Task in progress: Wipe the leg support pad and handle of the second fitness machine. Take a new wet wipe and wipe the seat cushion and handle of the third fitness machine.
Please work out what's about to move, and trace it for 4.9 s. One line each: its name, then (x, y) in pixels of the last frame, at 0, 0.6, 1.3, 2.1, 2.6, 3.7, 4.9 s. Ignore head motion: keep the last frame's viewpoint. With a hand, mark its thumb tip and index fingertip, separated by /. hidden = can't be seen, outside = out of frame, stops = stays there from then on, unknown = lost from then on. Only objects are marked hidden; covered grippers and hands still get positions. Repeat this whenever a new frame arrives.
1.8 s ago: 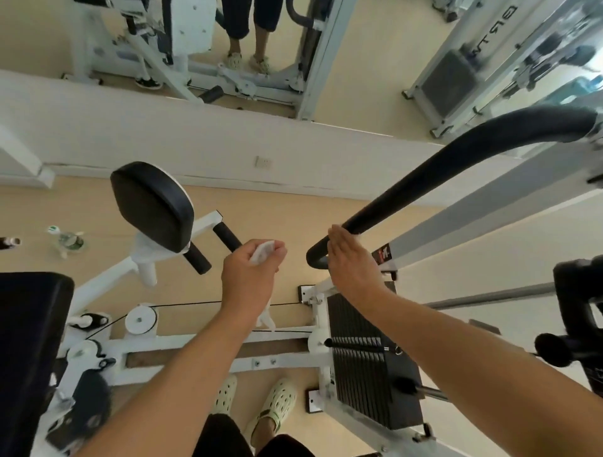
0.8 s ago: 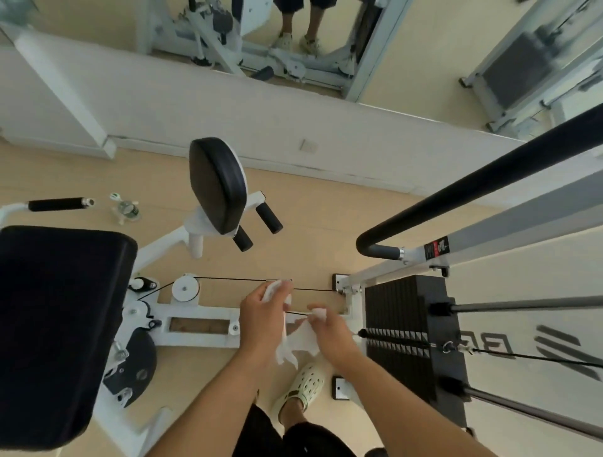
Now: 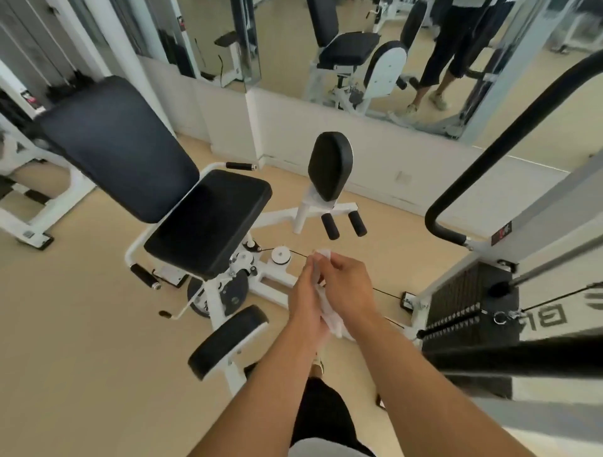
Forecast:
crumpled wad of white wet wipes: (325, 292) (214, 407) outside outside outside outside outside
left hand: (316, 257)/(332, 263) (205, 368)/(226, 368) outside outside outside outside outside
right hand: (320, 253)/(318, 277) (204, 453)/(226, 417) outside outside outside outside outside

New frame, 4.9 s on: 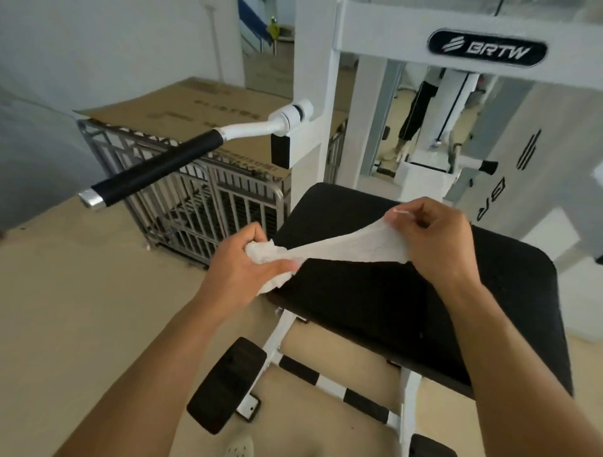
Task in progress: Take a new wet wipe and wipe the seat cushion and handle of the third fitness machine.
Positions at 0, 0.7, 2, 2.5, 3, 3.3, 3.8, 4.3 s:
crumpled wad of white wet wipes: (267, 260) (261, 213) (254, 214) (278, 207) (326, 213) (337, 220) (343, 224) (342, 226)
white wet wipe sheet: (367, 245) (310, 238) (342, 213) (381, 239) (389, 272) (410, 235) (457, 246) (506, 275)
left hand: (295, 264)/(262, 258) (266, 217)/(272, 209) (249, 194)/(259, 206) (290, 194)/(290, 207) (340, 199)/(338, 215) (353, 205)/(351, 224) (361, 210)/(354, 227) (358, 212)/(352, 230)
right hand: (394, 209)/(392, 208) (275, 271)/(281, 263) (317, 195)/(343, 179) (356, 225)/(385, 206) (365, 264)/(385, 234) (389, 215)/(411, 198) (436, 222)/(466, 210) (492, 249)/(528, 241)

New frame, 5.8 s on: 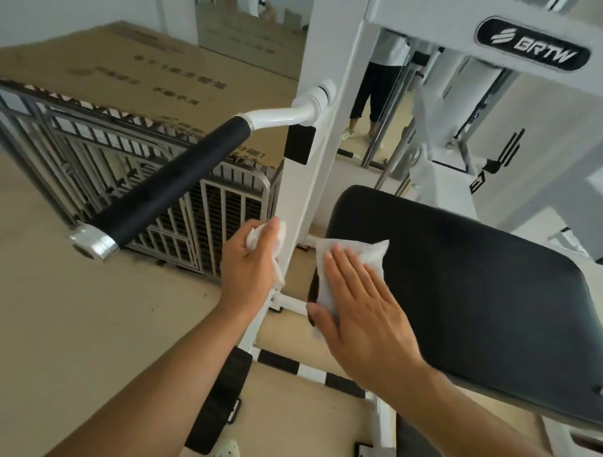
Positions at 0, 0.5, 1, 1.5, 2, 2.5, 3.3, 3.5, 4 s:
crumpled wad of white wet wipes: (267, 241) (267, 243) (268, 244) (433, 278) (512, 287) (484, 279) (487, 274) (490, 274) (510, 273)
white wet wipe sheet: (348, 269) (371, 191) (336, 238) (499, 340) (546, 300) (570, 324) (481, 254) (509, 279) (511, 256)
left hand: (272, 218)/(279, 238) (275, 219)/(276, 228) (270, 222)/(274, 234) (448, 260)/(448, 272) (534, 275)/(523, 284) (497, 262)/(491, 272) (501, 258)/(495, 267) (505, 258)/(500, 266) (536, 265)/(520, 272)
right hand: (311, 302)/(329, 253) (335, 204)/(355, 181) (288, 297)/(299, 266) (461, 366)/(460, 324) (556, 282)/(574, 266) (556, 312)/(560, 280) (468, 244)/(477, 215) (476, 309)/(469, 261) (527, 233)/(517, 253)

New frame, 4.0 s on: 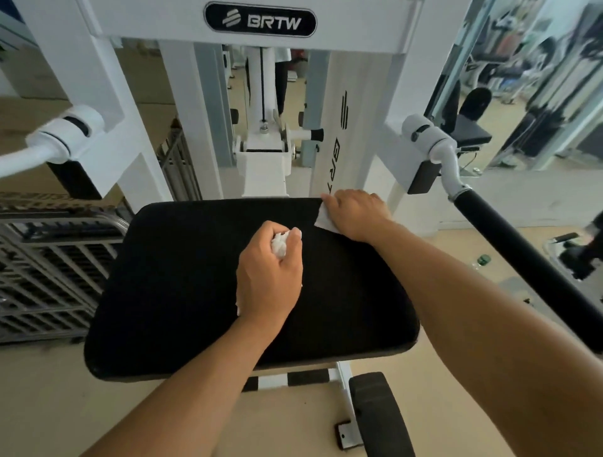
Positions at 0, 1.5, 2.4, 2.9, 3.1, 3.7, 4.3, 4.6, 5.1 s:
crumpled wad of white wet wipes: (281, 244) (208, 288) (99, 296) (74, 304) (27, 330) outside outside outside (247, 291)
white wet wipe sheet: (329, 217) (319, 285) (271, 286) (207, 302) (261, 245) (117, 277) (142, 229) (118, 289) (354, 307)
left hand: (297, 228)/(292, 239) (224, 267)/(223, 280) (113, 273)/(113, 290) (87, 277)/(87, 293) (34, 300)/(34, 318) outside outside outside (257, 268)/(259, 284)
right hand: (328, 193)/(338, 212) (290, 288)/(305, 249) (237, 310)/(258, 256) (176, 347)/(185, 294) (228, 251)/(247, 216) (76, 305)/(96, 259) (95, 276)/(117, 251) (83, 376)/(86, 348) (329, 338)/(325, 305)

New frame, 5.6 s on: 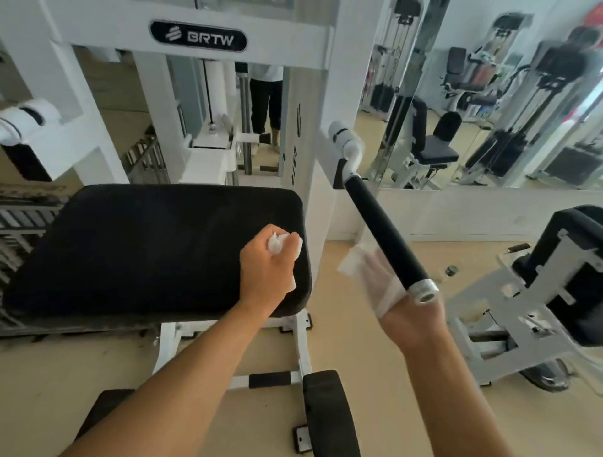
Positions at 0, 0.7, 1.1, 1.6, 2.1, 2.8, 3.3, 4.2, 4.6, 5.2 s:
crumpled wad of white wet wipes: (279, 245) (304, 233) (310, 238) (312, 236) (312, 239) (312, 239) (309, 239) (306, 239) (243, 248) (188, 209)
white wet wipe sheet: (372, 273) (357, 198) (369, 210) (360, 220) (366, 212) (382, 239) (347, 174) (371, 228) (324, 233) (277, 197)
left hand: (294, 234)/(291, 248) (317, 227)/(311, 242) (322, 229)/(315, 246) (323, 226)/(318, 240) (324, 229)/(318, 243) (325, 230)/(320, 244) (324, 229)/(315, 246) (318, 228)/(312, 242) (255, 231)/(255, 244) (199, 197)/(197, 208)
right hand: (403, 261)/(381, 252) (353, 207)/(368, 174) (377, 233)/(375, 178) (350, 226)/(366, 177) (367, 220)/(378, 169) (378, 242)/(394, 189) (353, 183)/(372, 149) (373, 235)/(381, 182) (332, 280)/(314, 226) (243, 204)/(259, 182)

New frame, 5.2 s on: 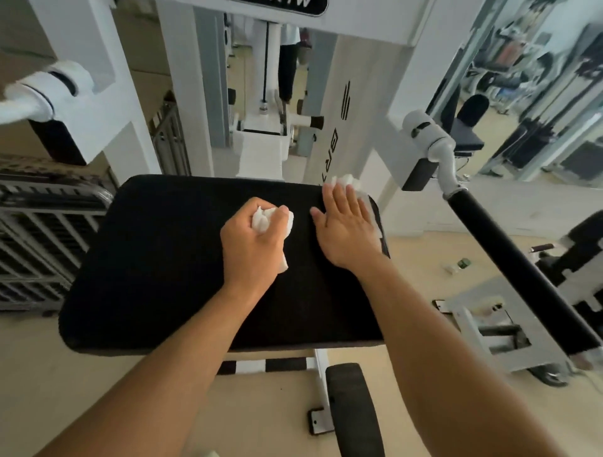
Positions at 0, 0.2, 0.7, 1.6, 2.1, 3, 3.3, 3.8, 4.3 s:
crumpled wad of white wet wipes: (269, 221) (268, 225) (256, 238) outside hidden outside outside outside outside
white wet wipe sheet: (353, 203) (314, 248) (355, 202) (172, 249) outside outside outside outside outside
left hand: (283, 207)/(280, 220) (281, 210)/(279, 223) (272, 224)/(269, 240) outside unknown
right hand: (315, 209)/(329, 182) (273, 284)/(277, 243) (319, 210)/(338, 182) (171, 231)/(172, 234) outside outside outside outside outside

